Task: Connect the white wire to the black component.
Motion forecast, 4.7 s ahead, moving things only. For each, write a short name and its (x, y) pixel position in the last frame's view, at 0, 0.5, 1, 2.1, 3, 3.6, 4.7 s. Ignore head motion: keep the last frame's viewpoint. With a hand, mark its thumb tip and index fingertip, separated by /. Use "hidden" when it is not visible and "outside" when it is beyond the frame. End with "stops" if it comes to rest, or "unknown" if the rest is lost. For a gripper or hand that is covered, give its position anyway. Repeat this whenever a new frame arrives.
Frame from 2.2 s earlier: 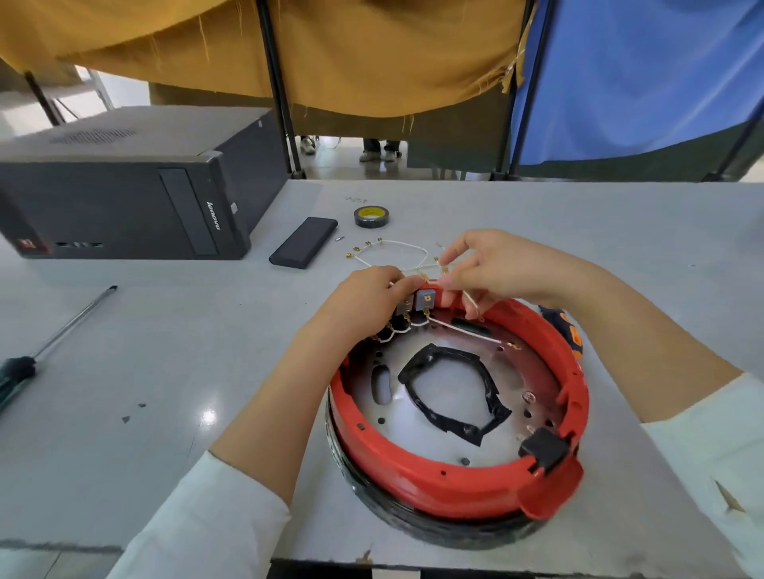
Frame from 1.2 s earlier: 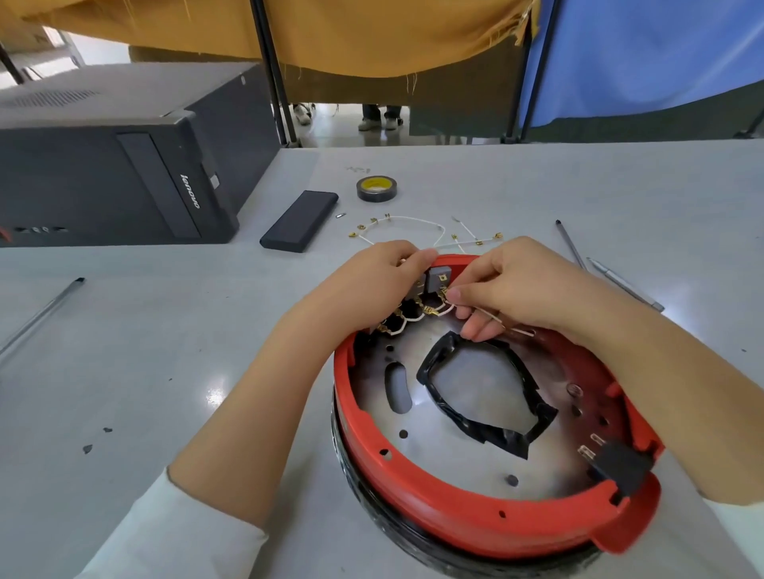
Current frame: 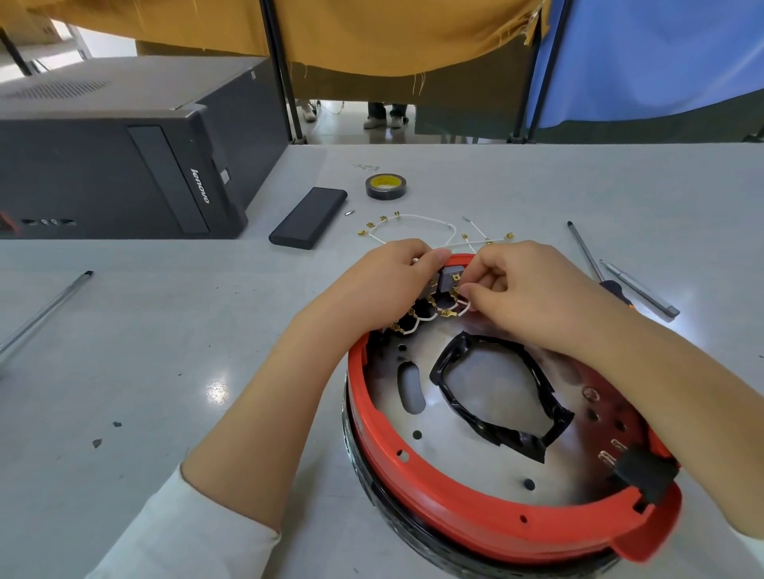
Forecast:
left hand: (449, 242)/(432, 277) (448, 243)/(433, 278) (446, 243)/(422, 279) (441, 242)/(422, 281) (433, 242)/(413, 279) (433, 241)/(413, 276) (433, 241)/(405, 282)
right hand: (457, 285)/(458, 295) (471, 296)/(454, 296) (472, 303)/(462, 311) (434, 299)/(456, 311) (435, 298)/(452, 315) (438, 300)/(455, 315) (438, 291)/(443, 304)

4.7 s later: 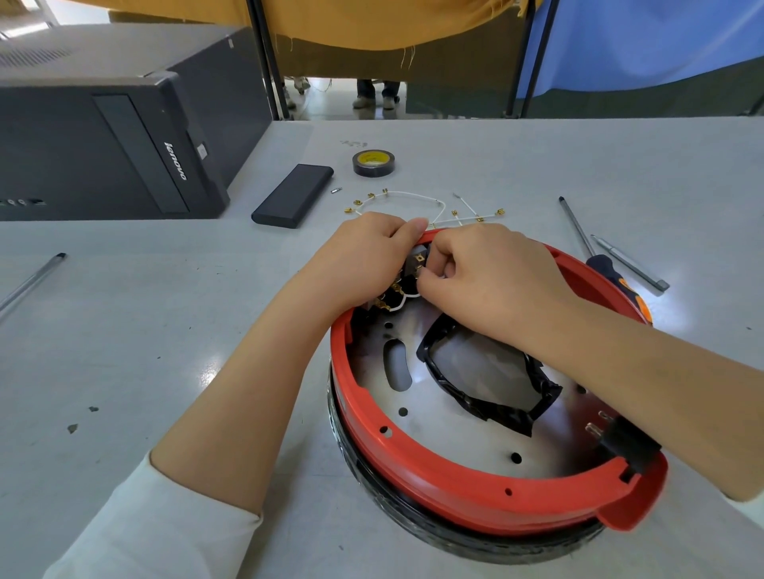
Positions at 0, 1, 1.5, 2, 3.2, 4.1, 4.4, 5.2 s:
round red appliance base with metal plate: (492, 387) (493, 387) (491, 390) (499, 372) (484, 370) (487, 365) (488, 369) (489, 402)
short white wire with ring terminal: hidden hidden hidden hidden (500, 268) (485, 244) (488, 248) (467, 283)
left hand: (421, 215)/(392, 257) (421, 216)/(394, 257) (421, 217)/(399, 262) (421, 217)/(400, 259) (442, 228)/(438, 269) (441, 229)/(445, 268) (440, 228)/(447, 265) (426, 226)/(423, 272)
right hand: (426, 267)/(432, 279) (426, 265)/(429, 278) (418, 270)/(440, 280) (497, 196)/(489, 194) (491, 259)/(513, 263) (478, 235)/(481, 236) (475, 242)/(479, 249) (421, 291)/(399, 294)

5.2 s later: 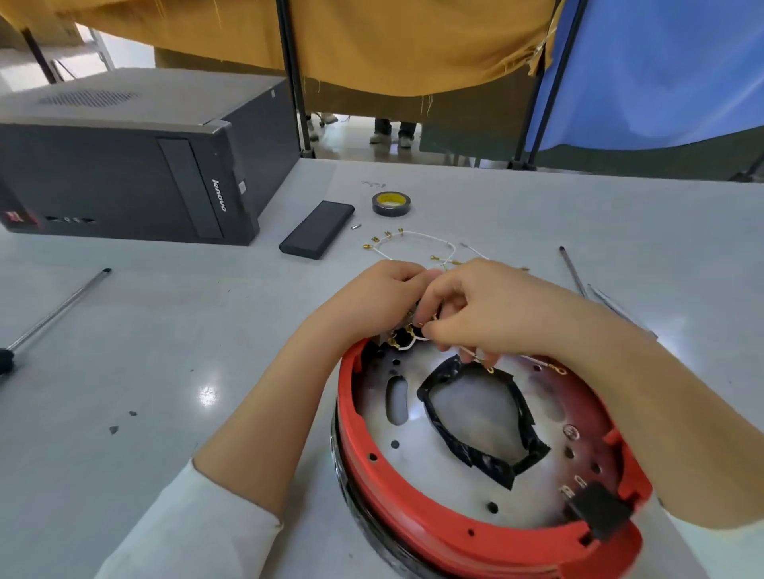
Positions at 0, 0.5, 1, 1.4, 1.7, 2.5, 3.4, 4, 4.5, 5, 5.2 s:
short white wire with ring terminal: (472, 322) (452, 352) (450, 351) (448, 350) (446, 352) hidden hidden hidden hidden hidden hidden
left hand: (438, 269)/(434, 309) (442, 267)/(436, 306) (440, 267)/(436, 305) (443, 268)/(437, 306) (443, 268)/(441, 306) (431, 268)/(454, 283) (427, 263)/(396, 290) (427, 263)/(408, 288) (428, 264)/(406, 291) (421, 259)/(394, 283) (422, 259)/(395, 285)
right hand: (432, 327)/(412, 328) (419, 334)/(418, 331) (411, 335)/(414, 334) (410, 334)/(413, 335) (413, 327)/(421, 340) (415, 327)/(417, 339) (413, 325)/(416, 342) (394, 333)/(404, 345) (394, 332)/(404, 346) (410, 318)/(419, 331) (417, 311)/(421, 331)

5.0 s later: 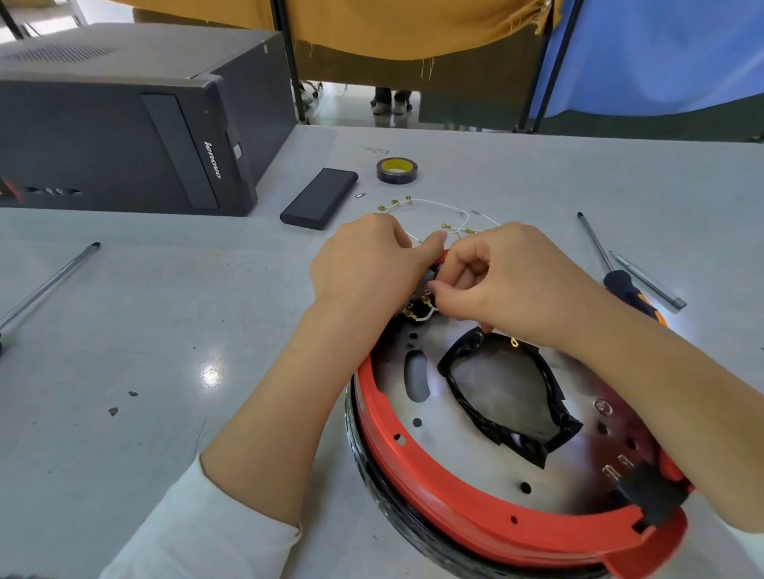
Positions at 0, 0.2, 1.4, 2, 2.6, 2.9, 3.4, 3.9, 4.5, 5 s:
short white wire with ring terminal: hidden hidden (465, 308) (463, 309) (454, 329) (448, 328) (445, 327) (447, 324) (502, 307) (490, 309)
left hand: (438, 224)/(407, 252) (439, 224)/(409, 254) (436, 228)/(391, 267) (435, 229)/(386, 267) (436, 229)/(384, 267) (436, 230)/(387, 268) (437, 227)/(388, 266) (438, 225)/(389, 266) (440, 223)/(409, 261) (442, 223)/(415, 265)
right hand: (430, 288)/(441, 301) (437, 281)/(442, 302) (431, 286)/(427, 307) (430, 284)/(426, 304) (415, 304)/(413, 328) (412, 304)/(413, 329) (406, 308)/(407, 326) (407, 306)/(410, 324) (458, 294)/(460, 299) (448, 289)/(455, 304)

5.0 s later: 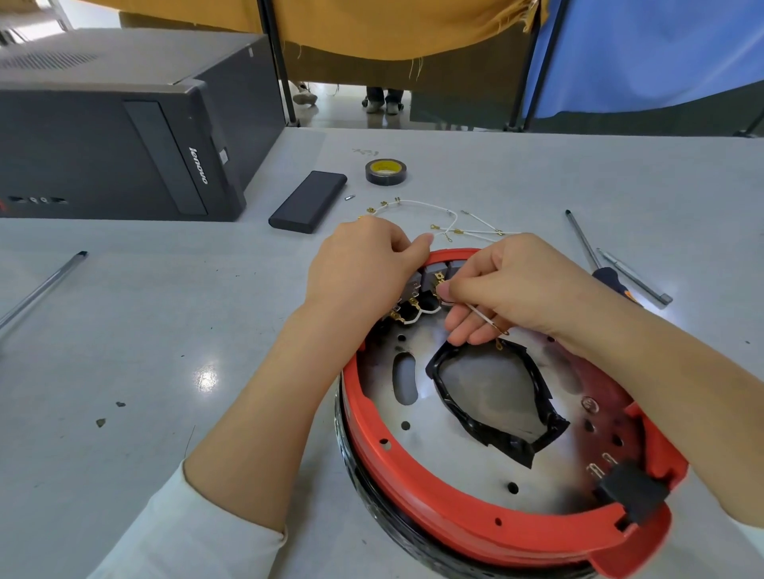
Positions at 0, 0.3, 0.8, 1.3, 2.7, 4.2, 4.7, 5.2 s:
round red appliance base with metal plate: (504, 411) (504, 411) (503, 410) (503, 410) (505, 411) (500, 388) (500, 375) (500, 363)
short white wire with ring terminal: (476, 310) (470, 310) (467, 313) (460, 309) hidden (542, 231) (525, 262) (518, 268)
medium white wire with brass terminals: hidden hidden hidden hidden hidden (495, 228) (495, 228) (491, 251)
left hand: (428, 225)/(402, 267) (426, 228)/(397, 275) (429, 226)/(401, 273) (424, 229)/(388, 269) (422, 228)/(388, 272) (420, 228)/(393, 274) (463, 245)/(434, 285) (465, 243)/(438, 283)
right hand: (435, 291)/(442, 306) (438, 284)/(445, 304) (434, 286)/(444, 309) (433, 281)/(439, 302) (423, 292)/(426, 311) (502, 221)/(507, 225) (496, 257)/(496, 252) (511, 251)/(505, 254)

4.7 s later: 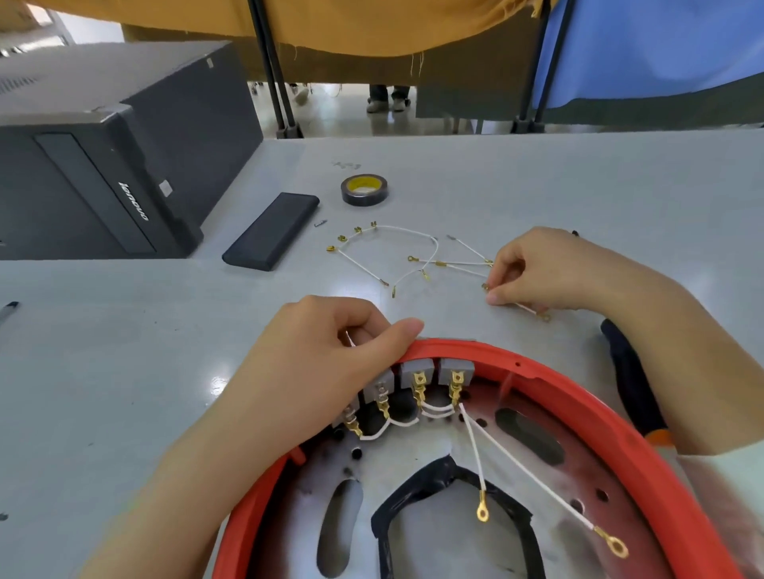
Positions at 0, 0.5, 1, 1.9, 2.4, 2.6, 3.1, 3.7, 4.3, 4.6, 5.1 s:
round red appliance base with metal plate: (466, 501) (465, 486) (465, 488) (462, 492) (462, 495) (462, 494) (461, 495) (470, 523) (469, 556) (479, 537) (485, 541)
medium white wire with brass terminals: (466, 270) (476, 294) (486, 298) (486, 298) (486, 298) (486, 298) (486, 298) (486, 298) (486, 298) hidden hidden
long white wire with brass terminals: (458, 263) (458, 263) (458, 263) (481, 275) (475, 286) (475, 287) (470, 288) (467, 238) (529, 278) (498, 363) (504, 472)
left hand: (421, 311)/(388, 360) (422, 311)/(394, 355) (421, 310)/(394, 359) (421, 310)/(395, 355) (421, 309)/(398, 353) (422, 311)/(396, 354) (420, 312)/(392, 356) (415, 316)/(377, 364) (443, 341)/(411, 329) (439, 319)/(416, 325) (412, 319)/(421, 299)
right hand: (484, 296)/(484, 291) (503, 287)/(495, 292) (489, 277)/(477, 263) (527, 286)/(516, 283) (522, 293)/(510, 284) (513, 297)/(509, 290) (513, 286)/(511, 291) (490, 199)/(487, 196) (493, 154)/(486, 170) (396, 264)/(372, 258) (379, 382)/(382, 377)

